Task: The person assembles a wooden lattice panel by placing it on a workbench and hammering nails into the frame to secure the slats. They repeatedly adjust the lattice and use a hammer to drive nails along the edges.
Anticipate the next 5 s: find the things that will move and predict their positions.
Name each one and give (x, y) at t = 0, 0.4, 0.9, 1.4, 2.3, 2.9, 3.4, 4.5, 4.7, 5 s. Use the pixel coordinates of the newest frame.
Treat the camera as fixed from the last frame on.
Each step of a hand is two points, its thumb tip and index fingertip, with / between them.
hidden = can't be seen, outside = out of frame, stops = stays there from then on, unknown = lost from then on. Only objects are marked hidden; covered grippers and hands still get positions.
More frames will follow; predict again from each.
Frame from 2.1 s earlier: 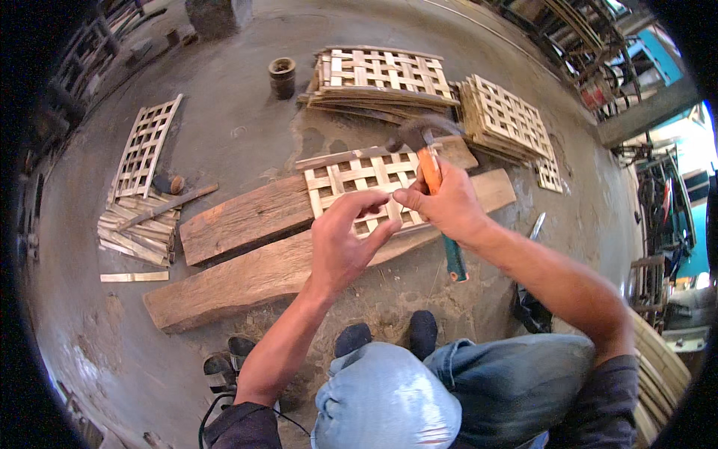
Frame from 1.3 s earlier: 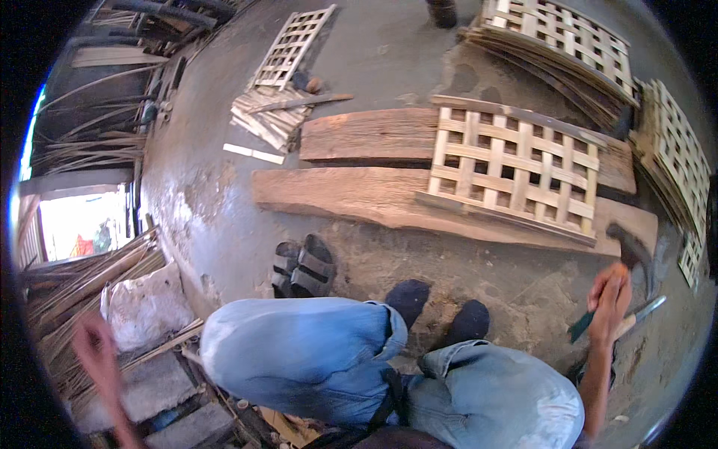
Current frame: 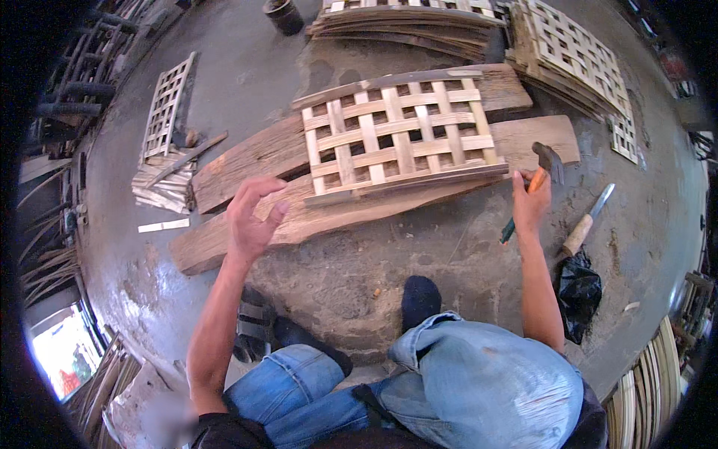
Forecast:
claw hammer with orange and green handle: (533, 189) (529, 181) (531, 171) (537, 172) (549, 203) (537, 180) stops
long bamboo edge strip: (408, 183) (407, 183) (403, 181) (401, 183) (336, 186) (410, 181) stops
left hand: (291, 216)/(283, 195) (308, 218)/(302, 197) (310, 206)/(306, 192) (316, 205)/(313, 189) (298, 375)/(288, 373) (317, 210)/(309, 193) stops
right hand: (516, 173)/(526, 177) (511, 168)/(521, 170) (514, 157)/(523, 162) (519, 157)/(527, 161) (541, 186)/(541, 190) (521, 160)/(530, 167) (513, 161)/(525, 166) stops

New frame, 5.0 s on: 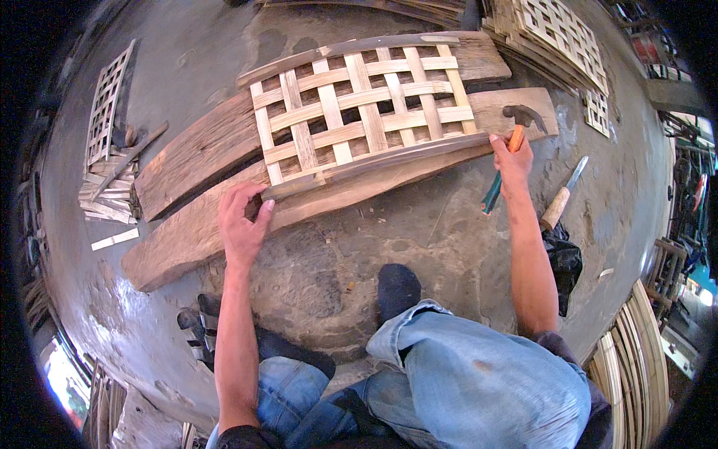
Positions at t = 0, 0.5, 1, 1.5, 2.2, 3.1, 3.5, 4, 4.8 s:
claw hammer with orange and green handle: (513, 149) (513, 149) (514, 149) (514, 148) (515, 148) (516, 148) (536, 166) (531, 189) (432, 164)
left hand: (270, 203)/(261, 189) (271, 203)/(261, 189) (272, 204)/(261, 190) (270, 203)/(261, 189) (270, 205)/(262, 190) (269, 204)/(260, 190) (242, 257)/(228, 249) outside (270, 190)/(265, 184)
right hand: (491, 136)/(502, 137) (493, 135)/(504, 138) (494, 134)/(506, 138) (494, 135)/(505, 138) (497, 133)/(505, 138) (496, 135)/(505, 137) (531, 147)/(526, 152) (529, 174)/(528, 175) (399, 167)/(420, 161)

